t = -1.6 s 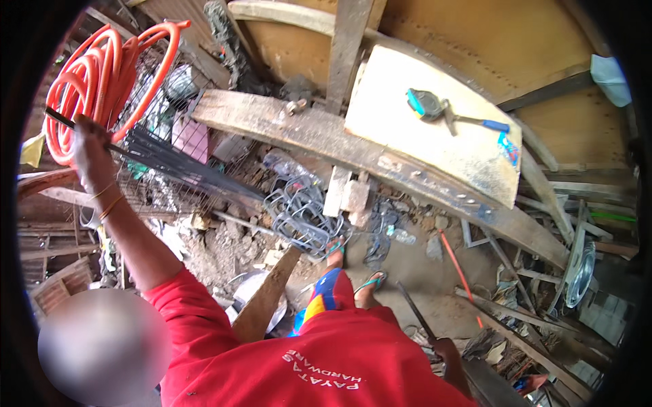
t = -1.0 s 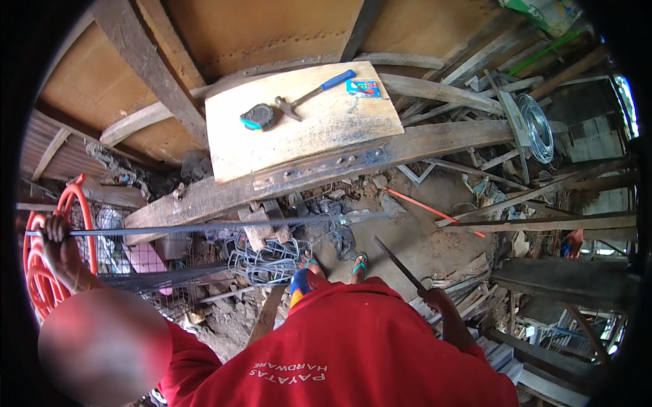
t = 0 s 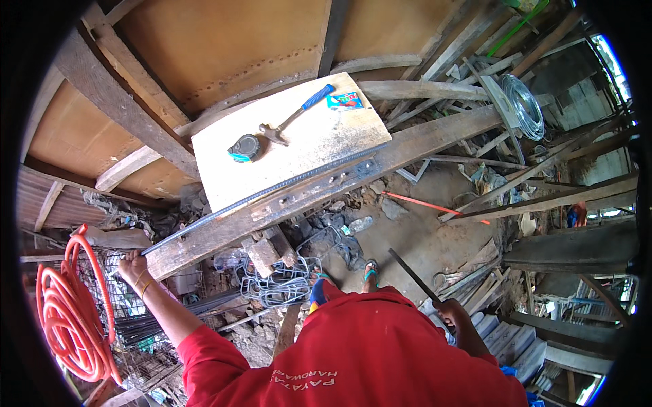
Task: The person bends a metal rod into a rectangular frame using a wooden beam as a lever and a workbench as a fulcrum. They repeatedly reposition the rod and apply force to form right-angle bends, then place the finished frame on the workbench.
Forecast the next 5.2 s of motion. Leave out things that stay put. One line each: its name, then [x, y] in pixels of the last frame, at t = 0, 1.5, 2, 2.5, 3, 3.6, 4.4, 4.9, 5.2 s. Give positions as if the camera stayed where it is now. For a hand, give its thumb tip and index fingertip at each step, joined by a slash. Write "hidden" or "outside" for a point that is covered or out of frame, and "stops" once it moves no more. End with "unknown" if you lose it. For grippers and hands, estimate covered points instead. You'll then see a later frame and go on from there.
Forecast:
steel rebar rod: [250, 199] [239, 211] [260, 204] [269, 200] [259, 208] [273, 201] [269, 204] stops
dark metal pipe: [419, 282] [415, 280] [430, 219] [421, 195] [427, 182] [431, 175] [420, 156] [411, 148] [408, 156]
left hand: [120, 259]/[125, 259] [137, 255]/[140, 254] [216, 228]/[211, 222] [228, 225]/[226, 212] [227, 231]/[222, 224] [228, 223]/[229, 216] [222, 228]/[223, 217] stops
right hand: [433, 304]/[440, 315] [433, 303]/[441, 316] [444, 272]/[448, 280] [453, 232]/[459, 234] [462, 208]/[466, 204] [469, 192]/[475, 191] [463, 157]/[466, 151] [454, 135]/[459, 129] [451, 146]/[458, 141]

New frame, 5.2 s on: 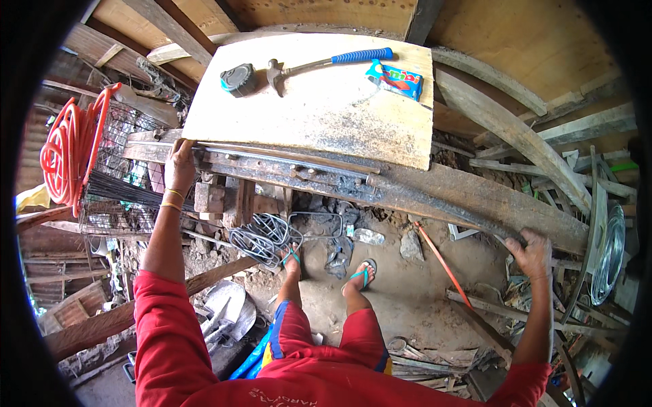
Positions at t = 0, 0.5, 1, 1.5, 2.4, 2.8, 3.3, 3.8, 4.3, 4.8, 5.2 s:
steel rebar rod: [242, 154] [234, 152] [236, 147] [222, 155] [250, 141] [240, 146] [229, 145] [232, 127] [92, 179] [107, 209] [114, 229]
dark metal pipe: [448, 209] [452, 208] [442, 199] [380, 266] [396, 269] [338, 257] [354, 317] [361, 339] [363, 312] [404, 303] [414, 301]
left hand: [187, 151]/[192, 140] [355, 235]/[366, 221] [495, 271]/[502, 260] [356, 356]/[372, 353] [374, 357]/[363, 359] [302, 325]/[293, 326] [204, 152]/[205, 140] [183, 136]/[180, 132] [46, 141]/[48, 139] [43, 204]/[46, 204] [40, 222]/[44, 222]
right hand: [507, 240]/[522, 239] [511, 251]/[523, 239] [512, 261]/[516, 257] [354, 357]/[373, 356] [341, 373]/[344, 376] [268, 326]/[269, 334] [313, 382]/[316, 386] [310, 383]/[315, 386] [387, 364]/[400, 370] [439, 350]/[450, 349] [453, 342]/[464, 342]

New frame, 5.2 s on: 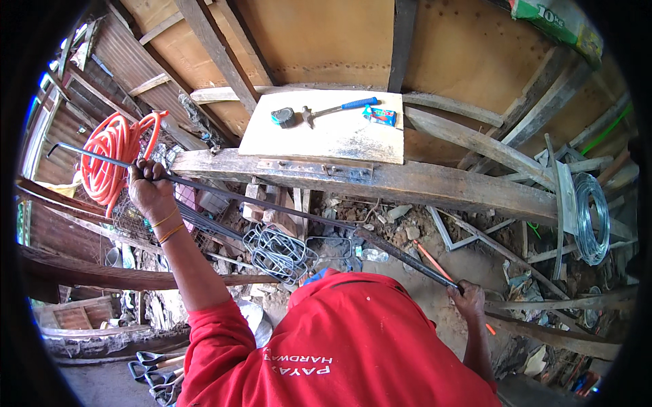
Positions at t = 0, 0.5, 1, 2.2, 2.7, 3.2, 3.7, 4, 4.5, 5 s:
steel rebar rod: [199, 186] [246, 173] [313, 218] [321, 164] [326, 166] [323, 167] [322, 166] [323, 166] [318, 171] [319, 164]
dark metal pipe: [410, 260] [386, 242] [394, 246] [433, 176] [434, 189] [428, 189] [426, 188] [429, 188] [431, 191] [420, 183]
left hand: [130, 163]/[137, 163] [280, 204]/[282, 199] [307, 213]/[314, 207] [272, 173]/[268, 180] [274, 170]/[276, 176] [270, 171]/[272, 179] [273, 168]/[276, 177] [275, 169]/[276, 176] [293, 181]/[288, 185] [455, 201]/[456, 189]
right hand: [447, 289]/[459, 295] [433, 272]/[443, 276] [451, 270]/[462, 278] [479, 187]/[491, 181] [474, 197]/[483, 192] [469, 197]/[477, 190] [469, 198]/[475, 192] [477, 199]/[484, 188] [491, 196]/[497, 196] [495, 194]/[498, 196]

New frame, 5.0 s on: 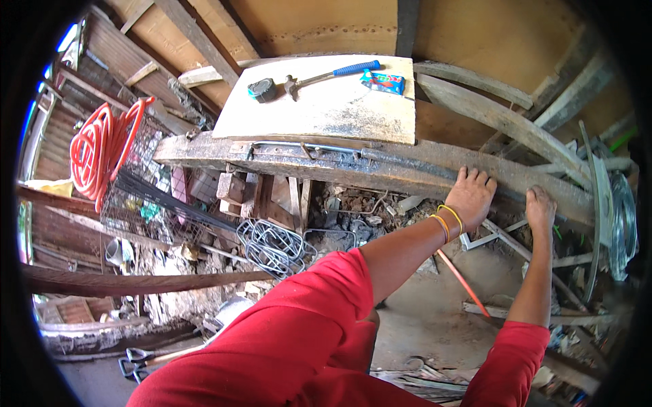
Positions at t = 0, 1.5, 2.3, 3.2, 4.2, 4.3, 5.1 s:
steel rebar rod: [306, 146] [309, 148] [313, 141] [319, 146] [278, 106] [271, 104] outside
dark metal pipe: [438, 171] [411, 232] [361, 243] [346, 284] [312, 237] [307, 233] [587, 40]
left hand: [484, 199]/[487, 182] [454, 293]/[451, 307] [336, 317]/[324, 320] [284, 270]/[294, 271] [234, 151]/[223, 129] [235, 149]/[228, 127] [116, 109]/[133, 125]
right hand: [531, 190]/[533, 193] [451, 332]/[456, 335] [312, 344]/[313, 352] [300, 359]/[302, 366] [291, 336]/[305, 345] [289, 337]/[305, 346] unknown

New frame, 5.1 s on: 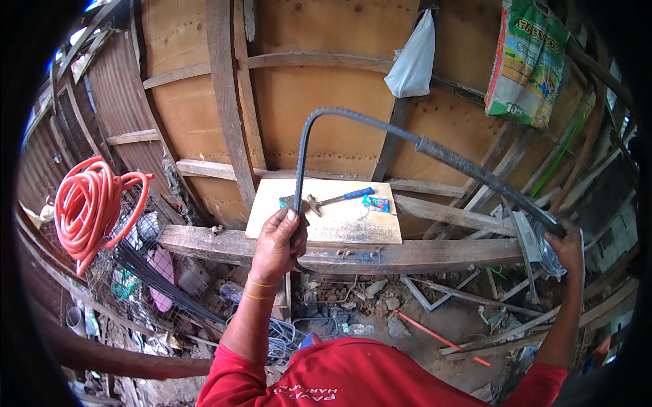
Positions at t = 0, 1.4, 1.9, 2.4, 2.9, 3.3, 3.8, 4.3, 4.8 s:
steel rebar rod: [321, 111] [336, 256] stops
dark metal pipe: [494, 182] [429, 260] [429, 266] [432, 270] [430, 271] [427, 267] [421, 266] stops
left hand: [291, 211]/[299, 227] [335, 298]/[340, 305] [328, 311]/[338, 315] [328, 311]/[336, 317] stops
right hand: [548, 235]/[554, 231] [468, 262]/[472, 255] [465, 270]/[472, 263] [470, 272]/[476, 262] [468, 271]/[474, 262] [462, 267]/[469, 262] [461, 267]/[470, 262] stops

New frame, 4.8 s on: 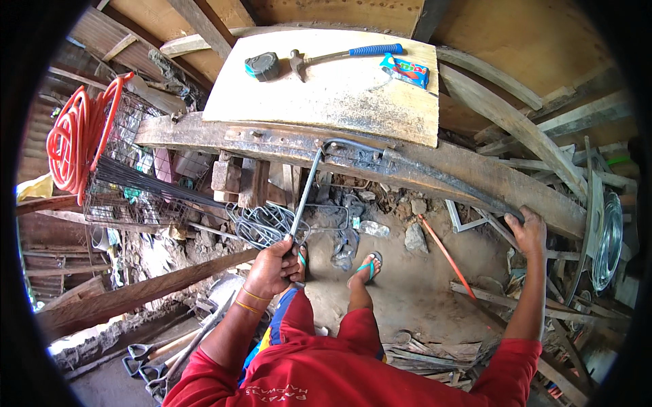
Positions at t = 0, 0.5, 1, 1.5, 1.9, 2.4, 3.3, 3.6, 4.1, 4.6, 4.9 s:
steel rebar rod: [322, 147] [321, 151] [324, 151] [323, 147] [327, 143] [323, 152] [254, 138] [153, 180] [269, 226] [198, 163] [240, 136]
dark metal pipe: [455, 183] [462, 184] [429, 229] [421, 228] [425, 231] [357, 247] [336, 318] [343, 233] [400, 176] [453, 181] [459, 165]
left hand: [288, 236]/[292, 253] [295, 229]/[298, 246] [290, 242]/[304, 254] [450, 298]/[452, 304] [451, 297]/[442, 309] [345, 313]/[336, 316] [275, 179]/[290, 184] [123, 130]/[170, 130] [244, 172]/[252, 184] [200, 179]/[204, 188] [239, 149]/[243, 157]
right hand: [508, 216]/[522, 212] [512, 233]/[516, 243] [448, 307]/[453, 312] [443, 316]/[440, 322] [431, 325]/[436, 329] [317, 319]/[316, 321] outside/[312, 394] [351, 354]/[368, 360] [478, 223]/[493, 209] [518, 201]/[529, 189] [509, 194]/[525, 181]

